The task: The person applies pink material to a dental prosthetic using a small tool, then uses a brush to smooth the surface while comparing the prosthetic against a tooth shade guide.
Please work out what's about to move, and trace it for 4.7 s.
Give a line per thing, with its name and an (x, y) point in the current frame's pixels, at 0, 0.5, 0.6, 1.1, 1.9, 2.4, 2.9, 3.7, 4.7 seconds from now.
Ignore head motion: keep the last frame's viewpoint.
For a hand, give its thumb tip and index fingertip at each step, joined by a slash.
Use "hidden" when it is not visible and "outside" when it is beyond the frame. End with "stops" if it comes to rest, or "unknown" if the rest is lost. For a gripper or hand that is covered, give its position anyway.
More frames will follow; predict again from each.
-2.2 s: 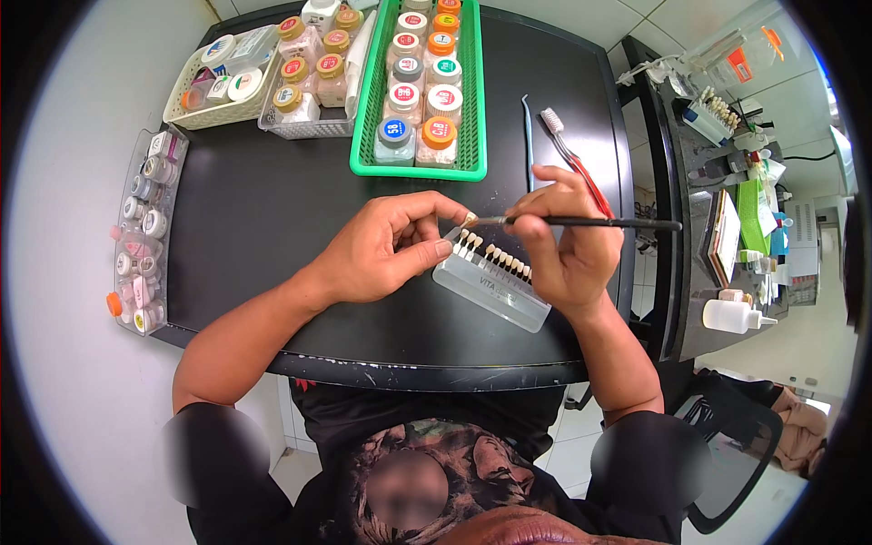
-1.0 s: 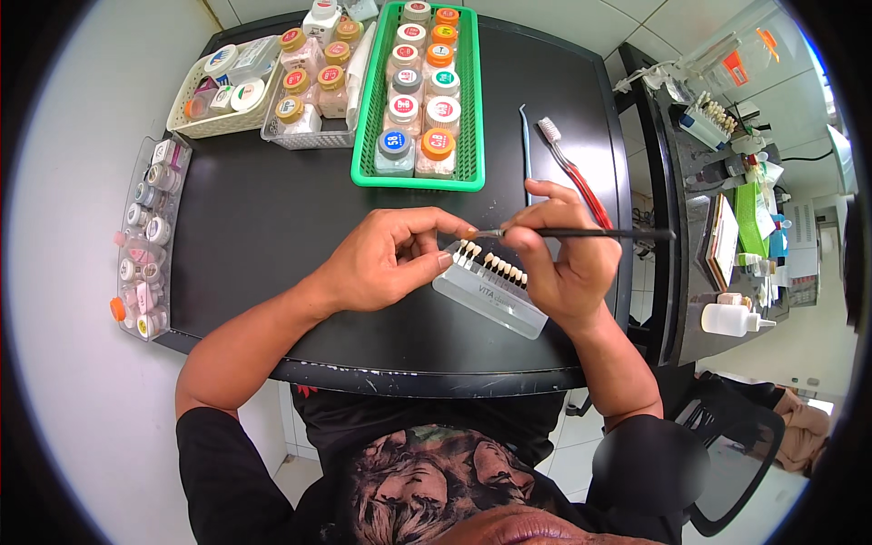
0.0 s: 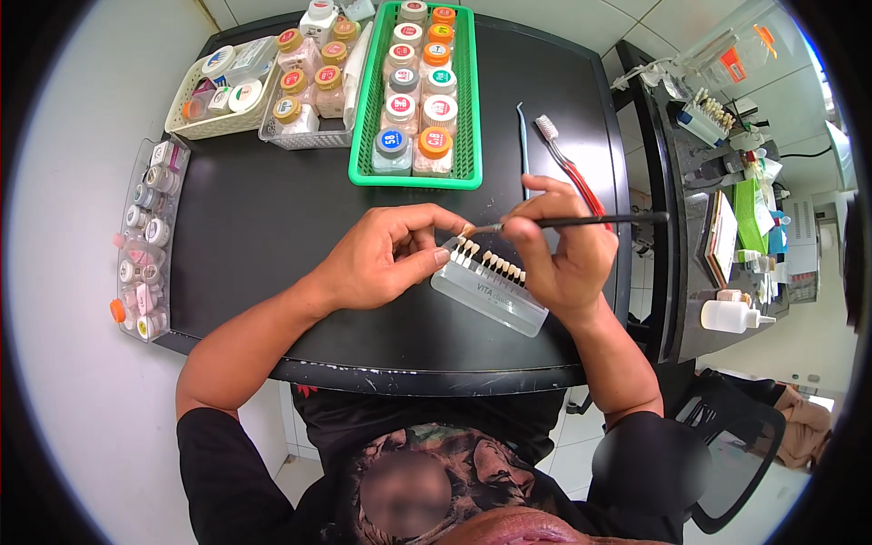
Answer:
thin black-handled brush: (565, 221) (568, 219) (579, 226) (535, 218) (574, 242) (573, 250) (581, 242) (587, 233) (535, 281)
tooth shade tab: (459, 237) (460, 237) (462, 239) (466, 236) (461, 230) (463, 232) (461, 229) (464, 230) (462, 217)
left hand: (444, 254)/(467, 228) (443, 257)/(466, 230) (445, 255)/(467, 230) (450, 252)/(452, 233) (447, 248)/(470, 213) (448, 245)/(474, 211) (444, 241)/(474, 212) (444, 238)/(475, 218) (446, 231)/(462, 216)
right hand: (504, 217)/(523, 215) (505, 211)/(523, 209) (506, 217)/(523, 212) (491, 241)/(494, 218) (537, 256)/(523, 196) (514, 263)/(523, 230) (527, 248)/(532, 218) (520, 214)/(532, 216) (470, 275)/(488, 245)

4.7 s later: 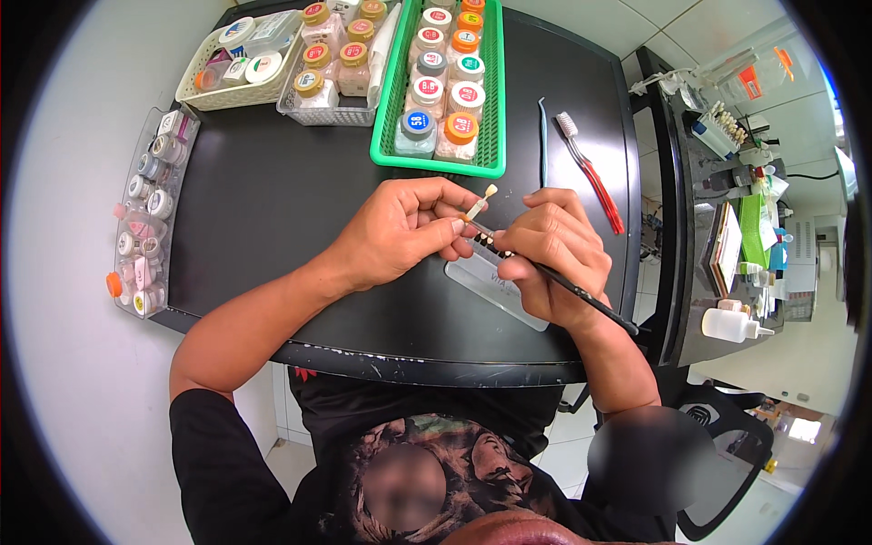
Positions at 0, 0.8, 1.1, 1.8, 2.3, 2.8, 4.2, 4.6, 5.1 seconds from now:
thin black-handled brush: (552, 274) (559, 255) (550, 260) (575, 235) (558, 257) (576, 251) (539, 213) (596, 229) (585, 240)
tooth shade tab: (478, 206) (480, 211) (480, 210) (477, 206) (474, 208) (471, 211) (487, 231) (472, 214) (471, 206)
left hand: (462, 218)/(478, 205) (461, 223)/(481, 210) (460, 220)/(480, 209) (458, 217)/(482, 196) (455, 220)/(486, 185) (450, 216)/(488, 186) (474, 245)/(490, 220) (461, 231)/(484, 200) (462, 219)/(487, 197)
right hand: (488, 264)/(507, 235) (493, 239)/(511, 232) (502, 227)/(517, 225) (519, 214)/(527, 216) (518, 220)/(528, 222) (526, 217)/(537, 217) (499, 227)/(500, 207) (586, 243)/(555, 179) (530, 225)/(534, 213)

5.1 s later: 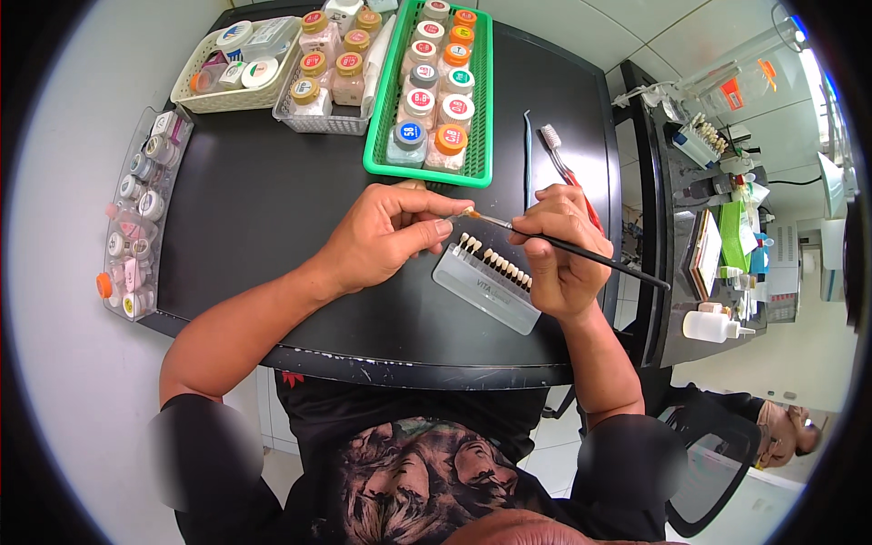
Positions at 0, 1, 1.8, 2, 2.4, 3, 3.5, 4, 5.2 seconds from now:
thin black-handled brush: (567, 247) (564, 256) (571, 226) (565, 227) (565, 232) (557, 242) (589, 225) (517, 253) (523, 237)
tooth shade tab: (458, 215) (457, 222) (454, 222) (453, 221) (456, 223) (454, 227) (467, 225) (465, 240) (483, 249)
left hand: (448, 227)/(472, 207) (449, 230)/(469, 217) (446, 234)/(464, 217) (446, 234)/(464, 218) (448, 234)/(464, 220) (443, 236)/(462, 222) (450, 237)/(466, 211) (450, 247)/(450, 226) (442, 291)/(451, 238)
right hand: (515, 233)/(518, 221) (515, 221)/(523, 221) (509, 218)/(516, 220) (506, 216)/(514, 214) (507, 219)/(515, 219) (511, 217)/(520, 218) (544, 200)/(544, 201) (494, 247)/(484, 230) (523, 238)/(499, 231)

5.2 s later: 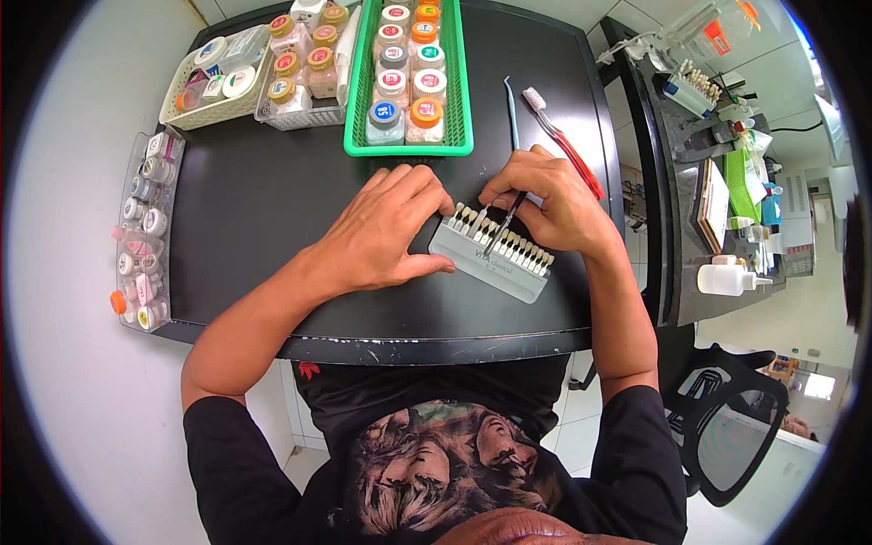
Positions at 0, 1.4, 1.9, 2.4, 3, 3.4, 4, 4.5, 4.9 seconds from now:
thin black-handled brush: (518, 202) (523, 202) (502, 215) (525, 185) (561, 145) (567, 135) (528, 188) (584, 149) (567, 140)
tooth shade tab: hidden hidden hidden (492, 220) (528, 140) (537, 124) (465, 189) (438, 184) (446, 200)
grey VITA shade guide holder: (490, 259) (490, 259) (489, 259) (492, 259) (484, 282) stops
left hand: (443, 265)/(445, 211) (443, 263)/(442, 212) (444, 264)/(446, 212) (445, 264)/(449, 212) (436, 288)/(433, 236) (432, 290)/(431, 236) (451, 225)/(439, 190) (433, 196)/(436, 187) (437, 205)/(437, 201)
right hand: (519, 203)/(492, 198) (507, 216)/(496, 208) (498, 232)/(499, 216) (513, 202)/(513, 193) (557, 140)/(557, 135) (567, 129)/(572, 128) (498, 175)/(504, 172) (558, 138)/(543, 127) (569, 118)/(537, 123)

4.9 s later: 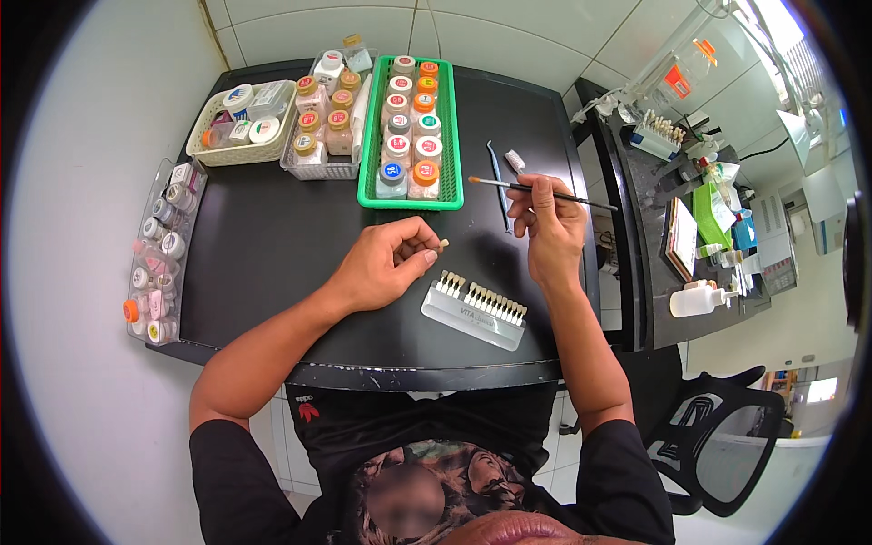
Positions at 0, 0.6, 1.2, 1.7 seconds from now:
thin black-handled brush: (542, 192) (524, 193) (524, 193) (517, 228)
left hand: (432, 251)/(432, 248) (434, 247)/(433, 245) (432, 250)/(433, 235) (429, 249)/(437, 227)
right hand: (544, 174)/(517, 179) (517, 174)/(498, 185) (522, 174)/(502, 187) (497, 217)/(487, 215)

